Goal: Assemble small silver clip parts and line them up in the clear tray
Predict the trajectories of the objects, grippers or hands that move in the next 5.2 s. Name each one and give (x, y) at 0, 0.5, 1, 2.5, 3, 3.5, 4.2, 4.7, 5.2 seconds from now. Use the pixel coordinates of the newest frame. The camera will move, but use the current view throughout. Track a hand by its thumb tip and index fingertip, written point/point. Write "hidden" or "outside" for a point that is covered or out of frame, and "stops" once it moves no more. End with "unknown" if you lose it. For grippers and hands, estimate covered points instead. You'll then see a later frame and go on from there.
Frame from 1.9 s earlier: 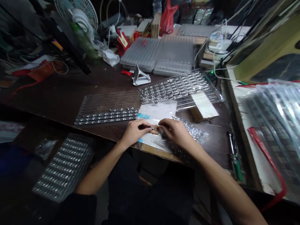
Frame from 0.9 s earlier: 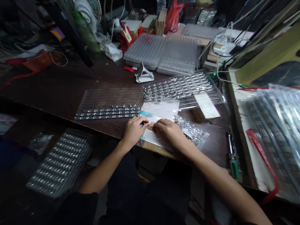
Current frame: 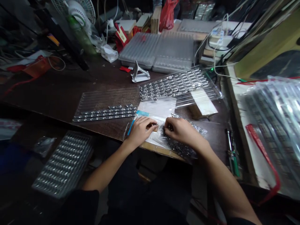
small silver clip part: (156, 125) (157, 125) (150, 118) (143, 119) (142, 115) (145, 121) (142, 120) (146, 125) (148, 128)
left hand: (156, 125)/(156, 125) (156, 125)/(154, 126) (149, 120)/(148, 120) (147, 122)/(141, 130) (142, 119)/(141, 116) (145, 123)/(142, 122) (142, 122)/(142, 119) (147, 128)/(146, 121) (147, 129)/(150, 124)
right hand: (167, 128)/(166, 129) (165, 123)/(160, 123) (159, 124)/(156, 125) (164, 120)/(160, 121) (162, 123)/(160, 123) (162, 122)/(160, 122) (164, 123)/(158, 123) stops

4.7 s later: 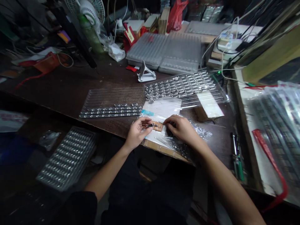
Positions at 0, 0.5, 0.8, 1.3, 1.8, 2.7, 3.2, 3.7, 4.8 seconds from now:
green-handled screwdriver: (238, 158) (238, 158) (238, 158) (238, 158) (238, 158) (238, 158) (238, 161) (193, 163) (167, 144)
left hand: (153, 128)/(151, 121) (153, 129)/(156, 124) (153, 127)/(153, 123) (154, 126)/(157, 122) (154, 126)/(158, 123) (152, 123)/(154, 122) (152, 125)/(154, 124) (150, 126)/(153, 123) (151, 128)/(151, 128)
right hand: (169, 124)/(163, 124) (169, 124)/(163, 124) (169, 124)/(163, 124) (168, 125)/(163, 125) (168, 125)/(163, 124) (171, 124)/(165, 123) (226, 157)/(227, 146) (194, 162)/(189, 150) (174, 153)/(167, 146)

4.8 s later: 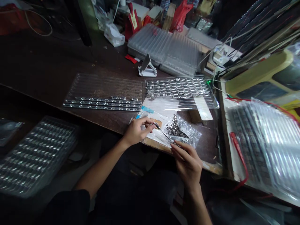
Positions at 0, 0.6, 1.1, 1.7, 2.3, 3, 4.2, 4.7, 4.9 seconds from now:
green-handled screwdriver: (172, 142) (175, 141) (210, 148) (180, 145) (177, 145) (210, 141) (219, 146) stops
left hand: (155, 126)/(153, 126) (156, 124)/(158, 122) (155, 124)/(158, 119) (158, 128)/(160, 125) (156, 127)/(158, 123) (157, 126)/(157, 121) (157, 124)/(155, 122) (153, 121)/(155, 116) (151, 122)/(153, 116)
right hand: (174, 150)/(170, 144) (179, 149)/(176, 146) (210, 151)/(214, 149) (186, 150)/(186, 148) (181, 154)/(176, 155) (208, 147)/(208, 143) (164, 127)/(159, 123) (158, 124)/(154, 125) (156, 127)/(153, 125)

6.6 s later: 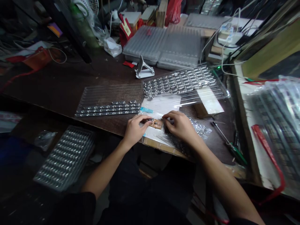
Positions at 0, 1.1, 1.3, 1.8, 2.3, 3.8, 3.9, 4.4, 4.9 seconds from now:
small silver clip part: (153, 120) (153, 120) (155, 122) (155, 123) (147, 115) (155, 123) stops
left hand: (151, 121)/(152, 118) (151, 121)/(152, 119) (153, 122)/(153, 119) (154, 123)/(155, 120) (146, 117)/(147, 114) (154, 123)/(155, 120) stops
right hand: (166, 120)/(162, 119) (156, 126)/(152, 125) (164, 119)/(160, 118) (162, 122)/(159, 122) (155, 122)/(153, 120) (162, 121)/(159, 121) stops

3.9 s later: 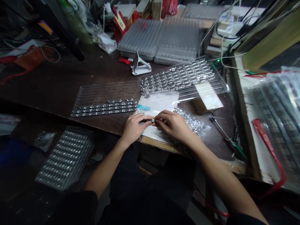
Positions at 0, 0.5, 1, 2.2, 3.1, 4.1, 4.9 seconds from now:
small silver clip part: (153, 121) (153, 120) (153, 120) (132, 99) hidden hidden hidden
small silver clip part: hidden hidden hidden hidden (149, 94) (147, 120) (153, 121)
left hand: (151, 122)/(153, 119) (151, 120)/(152, 118) (150, 121)/(153, 119) (133, 97)/(133, 98) (150, 96)/(148, 95) (148, 121)/(149, 117) (152, 121)/(153, 119)
right hand: (158, 120)/(155, 120) (158, 121)/(155, 120) (159, 121)/(155, 120) (160, 119)/(157, 120) (172, 122)/(170, 124) (155, 120)/(152, 119) (166, 124)/(166, 125)

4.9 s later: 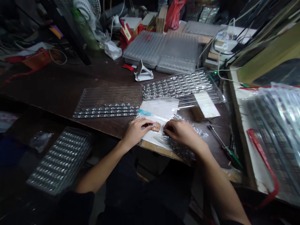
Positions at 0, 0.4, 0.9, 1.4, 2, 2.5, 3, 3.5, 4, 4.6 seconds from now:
small silver clip part: (154, 126) (154, 126) (151, 124) (152, 124) (159, 125) (152, 118) (135, 104) hidden hidden hidden
small silver clip part: hidden hidden hidden hidden hidden hidden hidden hidden (174, 95) (155, 125)
left hand: (153, 126)/(154, 124) (153, 127)/(155, 125) (146, 124)/(146, 124) (150, 125)/(150, 123) (158, 126)/(158, 126) (149, 118)/(149, 117) (135, 102)/(135, 102) (144, 99)/(145, 99) (174, 98)/(174, 97) (153, 126)/(154, 124)
right hand: (167, 129)/(166, 131) (162, 126)/(159, 127) (157, 123)/(153, 125) (159, 128)/(157, 125) (166, 126)/(166, 127) (161, 125)/(156, 125) (155, 127)/(152, 126) (168, 129)/(164, 130) (169, 129)/(166, 130) (161, 124)/(159, 126)

